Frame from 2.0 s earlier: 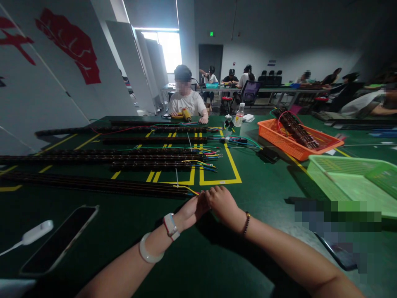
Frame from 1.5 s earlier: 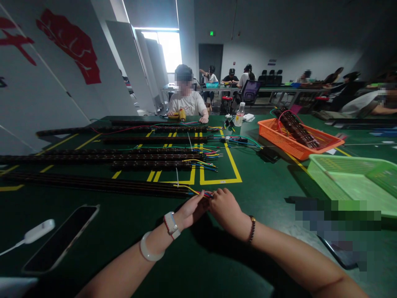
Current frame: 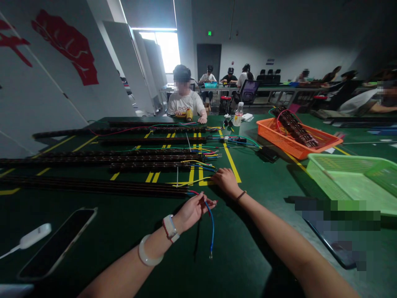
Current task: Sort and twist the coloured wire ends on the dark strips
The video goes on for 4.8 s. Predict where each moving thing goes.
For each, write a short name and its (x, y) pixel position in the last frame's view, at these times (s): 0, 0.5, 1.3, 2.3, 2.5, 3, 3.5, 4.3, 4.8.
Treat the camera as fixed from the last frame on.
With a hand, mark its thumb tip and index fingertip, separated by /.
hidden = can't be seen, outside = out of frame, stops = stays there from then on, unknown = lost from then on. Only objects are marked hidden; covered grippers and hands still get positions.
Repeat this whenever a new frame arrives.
dark strip bundle with yellow, red and blue wire ends: (104, 186) (102, 187) (102, 187) (108, 187) (114, 187) (120, 185) (120, 185) (108, 187) (104, 188)
right hand: (212, 178)/(215, 179) (213, 186)/(216, 183) (213, 213)/(207, 210) (216, 193)/(215, 192) (216, 194)/(215, 192) (217, 189)/(214, 186) (217, 189)/(219, 190) (207, 213)/(216, 218) (220, 199)/(220, 199)

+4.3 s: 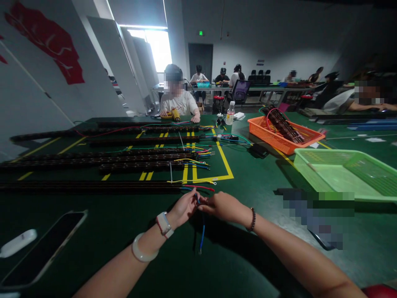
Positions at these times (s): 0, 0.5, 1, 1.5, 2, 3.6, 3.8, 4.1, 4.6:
dark strip bundle with yellow, red and blue wire ends: (98, 187) (93, 188) (90, 189) (83, 191) (82, 191) (90, 192) stops
left hand: (197, 189)/(198, 196) (200, 191)/(205, 196) (201, 193)/(205, 201) stops
right hand: (200, 208)/(209, 212) (213, 194)/(213, 194) (213, 201)/(213, 202) (213, 195)/(214, 198) (201, 178)/(203, 179) (194, 202)/(192, 197) (196, 203)/(193, 197) (206, 187)/(212, 189) (203, 201)/(207, 204)

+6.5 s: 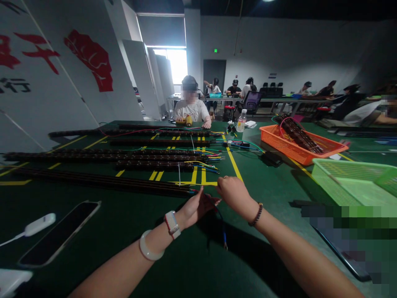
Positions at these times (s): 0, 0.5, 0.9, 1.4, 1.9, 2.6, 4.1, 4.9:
right hand: (219, 185)/(220, 188) (217, 180)/(219, 182) (216, 180)/(219, 183) (223, 187)/(221, 189) (214, 223)/(210, 208) (220, 191)/(220, 193) (222, 206)/(229, 207) (223, 206)/(221, 206)

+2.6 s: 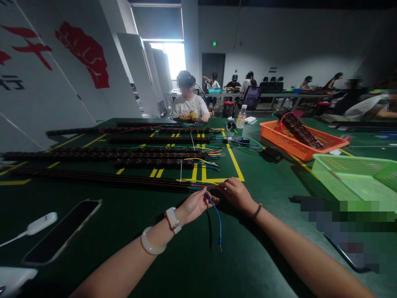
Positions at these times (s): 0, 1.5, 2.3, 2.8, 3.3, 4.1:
left hand: (207, 188)/(210, 195) (207, 191)/(208, 197) (207, 188)/(213, 194) (212, 192)/(208, 209) (214, 197)/(207, 212) (209, 193)/(207, 206)
right hand: (220, 188)/(220, 189) (223, 202)/(229, 203) (224, 203)/(222, 203) (226, 204)/(220, 206) (222, 205)/(218, 203) (228, 178)/(227, 181)

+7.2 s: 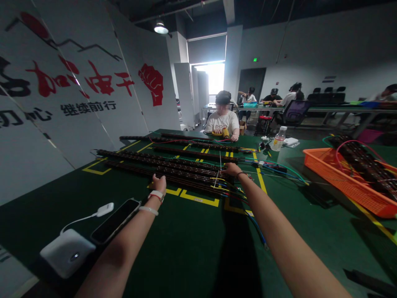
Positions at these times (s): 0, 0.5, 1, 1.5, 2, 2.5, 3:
dark strip bundle with yellow, red and blue wire ends: (166, 175) (166, 175) (159, 183) stops
dark strip bundle with green wire and white zip tie: (170, 161) (172, 159) (172, 156) (172, 151) (173, 146) (164, 179) (170, 188)
right hand: (221, 172)/(224, 167) (222, 167)/(224, 161) (215, 150)/(218, 143) (207, 151)/(212, 143) (226, 176)/(230, 165) (223, 215)/(225, 200) (234, 214)/(236, 203)

